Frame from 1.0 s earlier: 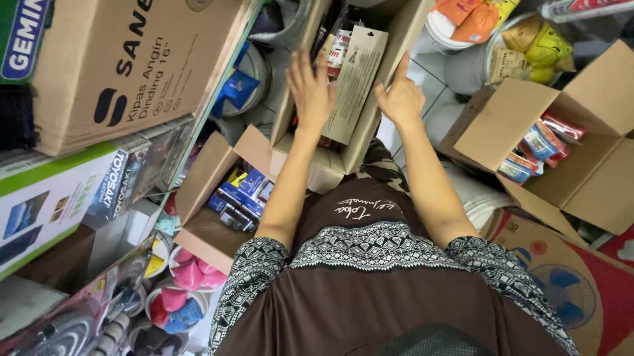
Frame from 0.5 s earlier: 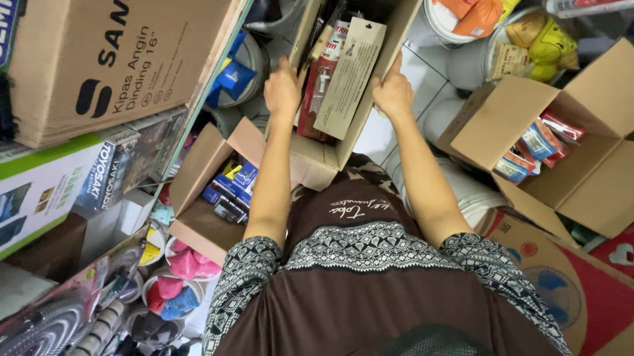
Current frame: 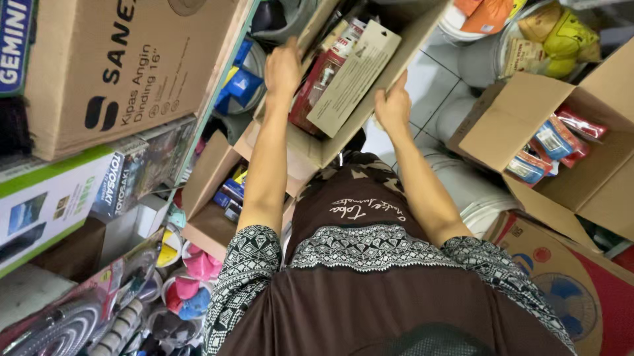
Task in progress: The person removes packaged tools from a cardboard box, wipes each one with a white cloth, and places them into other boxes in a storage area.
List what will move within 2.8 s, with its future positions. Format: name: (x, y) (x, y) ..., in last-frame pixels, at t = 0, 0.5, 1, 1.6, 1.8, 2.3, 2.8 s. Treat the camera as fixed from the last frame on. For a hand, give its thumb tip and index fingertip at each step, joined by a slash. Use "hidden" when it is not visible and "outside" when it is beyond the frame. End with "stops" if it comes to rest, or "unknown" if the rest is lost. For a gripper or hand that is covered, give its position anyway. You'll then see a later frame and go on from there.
long open cardboard box of tools: (347, 74) (365, 46) (351, 61) stops
white cloth: (377, 121) (374, 106) (396, 110) (409, 64) (416, 64) (426, 55) (457, 58)
left hand: (303, 53)/(295, 47) (328, 4)/outside (357, 70)/(350, 42) (375, 91)/(367, 78) (373, 74)/(368, 58) (361, 26)/(360, 23) (374, 59)/(368, 50)
right hand: (382, 90)/(406, 63) (382, 81)/(415, 62) (406, 82)/(433, 76) (401, 57)/(403, 44) (410, 53)/(410, 43) (420, 45)/(423, 34) (483, 33)/(481, 30)

